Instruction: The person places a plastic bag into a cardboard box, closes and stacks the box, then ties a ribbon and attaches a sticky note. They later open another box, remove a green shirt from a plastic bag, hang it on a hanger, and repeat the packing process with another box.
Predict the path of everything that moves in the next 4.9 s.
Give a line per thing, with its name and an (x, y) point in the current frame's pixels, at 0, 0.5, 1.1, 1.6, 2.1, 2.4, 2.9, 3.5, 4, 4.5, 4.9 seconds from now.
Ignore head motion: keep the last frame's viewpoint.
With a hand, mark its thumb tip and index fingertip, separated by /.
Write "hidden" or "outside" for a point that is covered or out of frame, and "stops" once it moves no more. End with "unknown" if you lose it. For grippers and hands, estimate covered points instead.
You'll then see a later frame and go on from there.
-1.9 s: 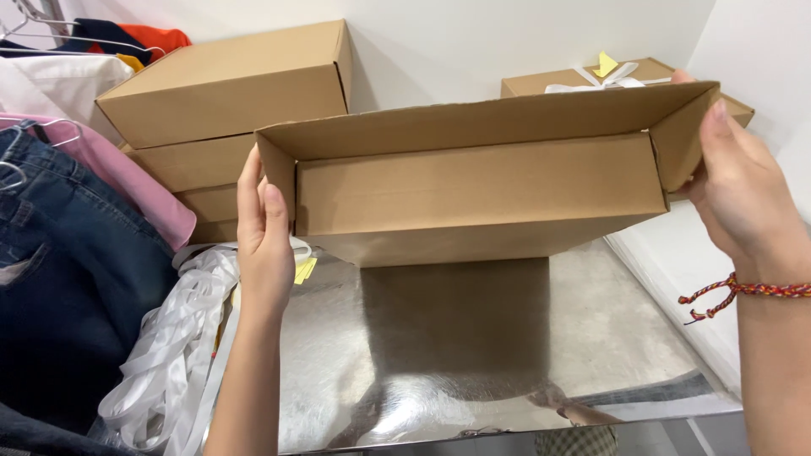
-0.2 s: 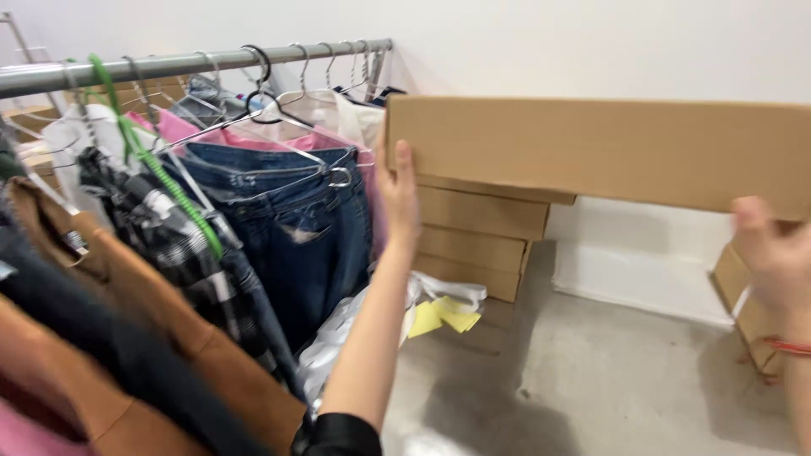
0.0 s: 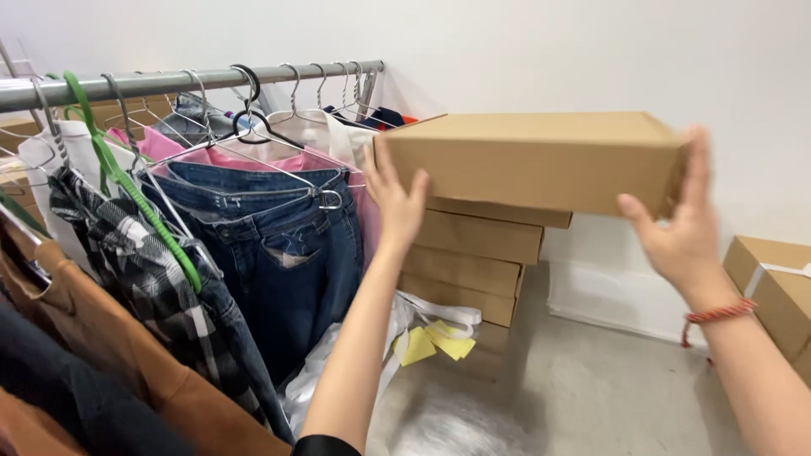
plain cardboard box: (532, 158) (483, 147) (484, 151) (488, 146) (486, 146) (493, 170) stops
cardboard box with white ribbon bow: (776, 281) (776, 281) (776, 281) (776, 281) (776, 281) (776, 281) (776, 281) (776, 281) (776, 281) outside outside
left hand: (424, 176)/(386, 141) (482, 234)/(469, 195) (500, 255)/(472, 219) (488, 263)/(473, 221) (505, 267)/(496, 226) (543, 298)/(532, 256) (579, 359)/(559, 333) (592, 336)/(566, 317) (612, 390)/(588, 365) stops
right hand: (626, 200)/(695, 134) (547, 193)/(576, 142) (534, 207)/(583, 164) (558, 204)/(588, 161) (560, 209)/(582, 156) (584, 245)/(608, 193) (677, 390)/(706, 378) (667, 357)/(697, 355) (756, 375)/(742, 370) outside outside

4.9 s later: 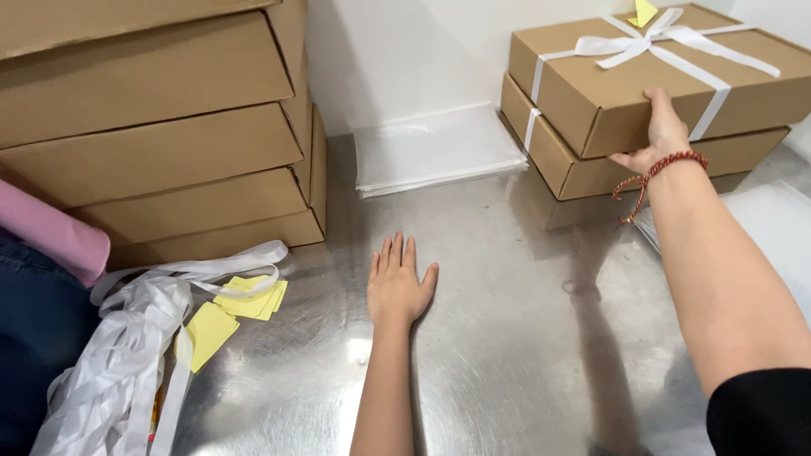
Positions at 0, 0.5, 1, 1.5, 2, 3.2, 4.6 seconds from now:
cardboard box with white ribbon bow: (653, 70) (644, 132) (491, 256) (486, 299) (482, 313) (488, 279) (488, 279)
yellow sticky note with writing: (642, 13) (642, 13) (642, 13) (642, 13) (642, 13) (465, 189) (226, 248)
left hand: (433, 264)/(410, 239) (430, 258)/(413, 248) (371, 290)/(324, 274) (345, 337)/(309, 295) (342, 338)/(311, 289) (465, 225)/(448, 207) (218, 347)/(225, 339)
right hand: (645, 87)/(648, 105) (612, 172)/(635, 201) (486, 357)/(539, 341) (523, 439)/(516, 433) (508, 212)/(501, 214) (476, 187)/(483, 186) (250, 249)/(263, 239)

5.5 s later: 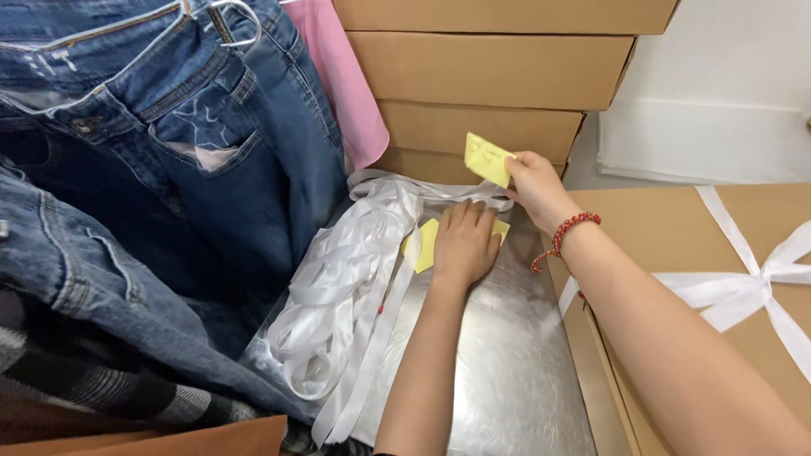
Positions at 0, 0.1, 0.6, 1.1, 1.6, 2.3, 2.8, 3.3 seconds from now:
cardboard box with white ribbon bow: (735, 310) (735, 310) (735, 310) (735, 310) (735, 310) (672, 302) (684, 299) (698, 300)
yellow sticky note with writing: (489, 160) (484, 165) (464, 208) (477, 234) (490, 237) stops
left hand: (498, 237)/(490, 213) (505, 236)/(492, 211) (482, 245)/(460, 228) (461, 253)/(467, 241) (470, 240)/(470, 227) (582, 264)/(574, 237) (576, 272)/(550, 241) (565, 264)/(545, 236)
right hand: (505, 158)/(500, 162) (501, 161)/(497, 165) (488, 196)/(488, 200) (506, 233)/(512, 231) (531, 127)/(525, 134) outside outside outside

